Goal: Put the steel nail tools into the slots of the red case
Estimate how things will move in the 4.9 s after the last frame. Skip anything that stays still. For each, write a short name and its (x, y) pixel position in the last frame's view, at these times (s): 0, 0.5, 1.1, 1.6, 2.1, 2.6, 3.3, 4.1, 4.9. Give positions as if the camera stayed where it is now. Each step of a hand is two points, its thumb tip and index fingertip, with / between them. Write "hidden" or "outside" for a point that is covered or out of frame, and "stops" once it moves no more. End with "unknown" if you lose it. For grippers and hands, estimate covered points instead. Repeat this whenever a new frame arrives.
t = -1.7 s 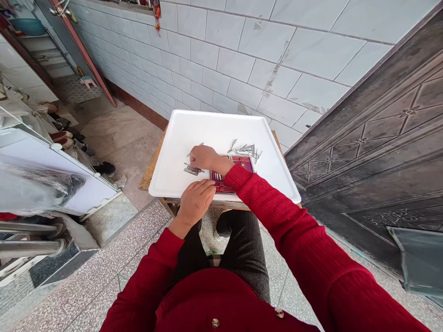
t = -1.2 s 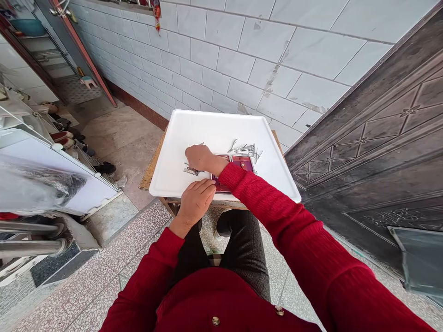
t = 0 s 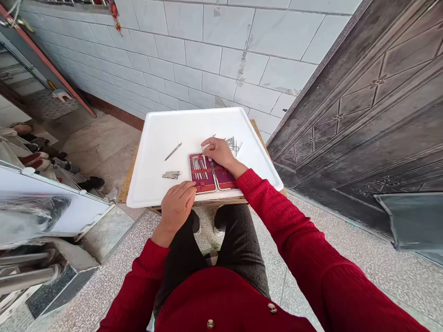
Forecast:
slim steel nail tool: (206, 148) (205, 156) (204, 163) (200, 164) hidden hidden hidden hidden hidden
flat steel nail file: (173, 151) (173, 151) (173, 151) (173, 151) (174, 154) (172, 146) (194, 155) (197, 158) (207, 156)
left hand: (193, 192)/(198, 190) (193, 192)/(198, 190) (193, 192)/(199, 190) (193, 193)/(198, 191) (192, 195)/(197, 193) (192, 194)/(198, 191) (182, 164)/(186, 165) (200, 167)/(198, 169) (200, 191)/(201, 186)
right hand: (204, 154)/(201, 148) (205, 154)/(202, 151) (206, 156)/(203, 159) (190, 151)/(187, 154) (178, 150)/(176, 152) (177, 150)/(176, 150) (188, 161)/(188, 157) (193, 158)/(198, 155) (207, 146)/(204, 142)

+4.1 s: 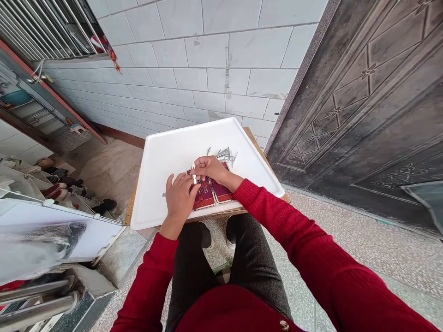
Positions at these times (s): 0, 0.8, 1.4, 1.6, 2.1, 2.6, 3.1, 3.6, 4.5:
flat steel nail file: (194, 174) (204, 170) (206, 170) (206, 171) (204, 174) (205, 176) (204, 180) stops
left hand: (197, 183)/(197, 185) (200, 207)/(201, 201) stops
right hand: (187, 176)/(194, 171) (203, 161)/(200, 157) (203, 161)/(201, 159) (203, 163)/(203, 162) (202, 164)/(202, 162) (211, 164)/(203, 164) (201, 187)/(201, 176) (205, 189)/(203, 179) (207, 185)/(204, 180)

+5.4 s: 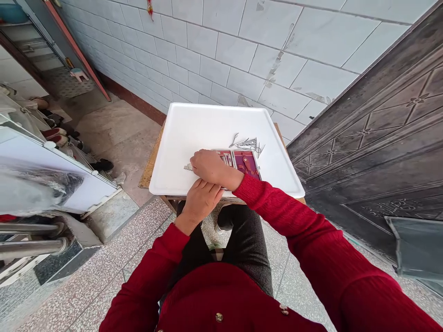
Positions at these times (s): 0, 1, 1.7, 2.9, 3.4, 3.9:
steel nail clipper: (192, 165) (198, 162) (229, 180) (224, 174) hidden hidden
left hand: (222, 189)/(220, 190) (221, 189)/(223, 183) stops
right hand: (195, 166)/(195, 169) (203, 165)/(201, 162) (237, 184)/(232, 186) (217, 171)/(216, 175) (200, 165)/(200, 165) (198, 164)/(198, 164)

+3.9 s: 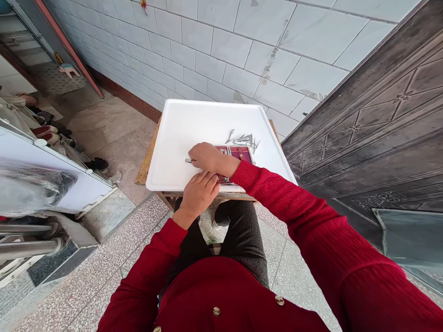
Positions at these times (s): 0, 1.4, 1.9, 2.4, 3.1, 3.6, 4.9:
steel nail clipper: (191, 161) (192, 157) (190, 158) (189, 158) (226, 170) (222, 177) hidden
right hand: (194, 160)/(194, 160) (196, 157)/(195, 157) (195, 158)/(194, 157) (193, 161)/(192, 159) (232, 170)/(227, 171) (229, 174)/(225, 177) (222, 174)/(218, 174)

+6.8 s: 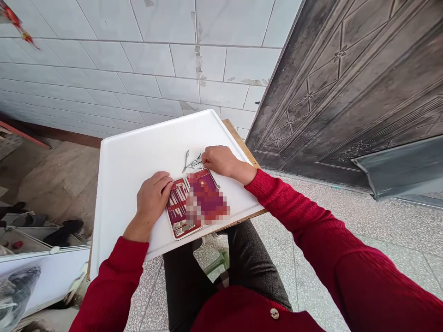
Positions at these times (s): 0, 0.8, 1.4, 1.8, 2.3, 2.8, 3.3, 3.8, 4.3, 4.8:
thin steel pick: (204, 161) (202, 164) (205, 177) (207, 181) (214, 183) (216, 184) (215, 183) (216, 186) stops
right hand: (209, 162)/(207, 168) (197, 167)/(200, 161) (199, 176)/(197, 170) (202, 183)/(202, 174) (203, 177)/(205, 175) (206, 177)/(206, 178) (205, 171)/(207, 172) (203, 164)/(204, 168) (199, 165)/(198, 165) (196, 164)/(195, 165)

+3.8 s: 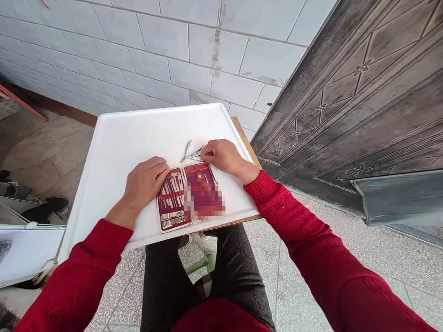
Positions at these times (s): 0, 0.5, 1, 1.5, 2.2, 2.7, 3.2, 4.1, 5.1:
thin steel manicure stick: hidden (196, 156) (192, 153) (198, 168) (206, 176) (210, 182) (212, 181) hidden (211, 184)
right hand: (204, 156)/(203, 161) (199, 157)/(198, 157) (195, 155)/(194, 156) (192, 163)/(179, 155) (203, 174)/(198, 164) (206, 173)/(202, 173) (208, 169)/(206, 172) (220, 144)/(222, 150) (226, 153)/(225, 158)

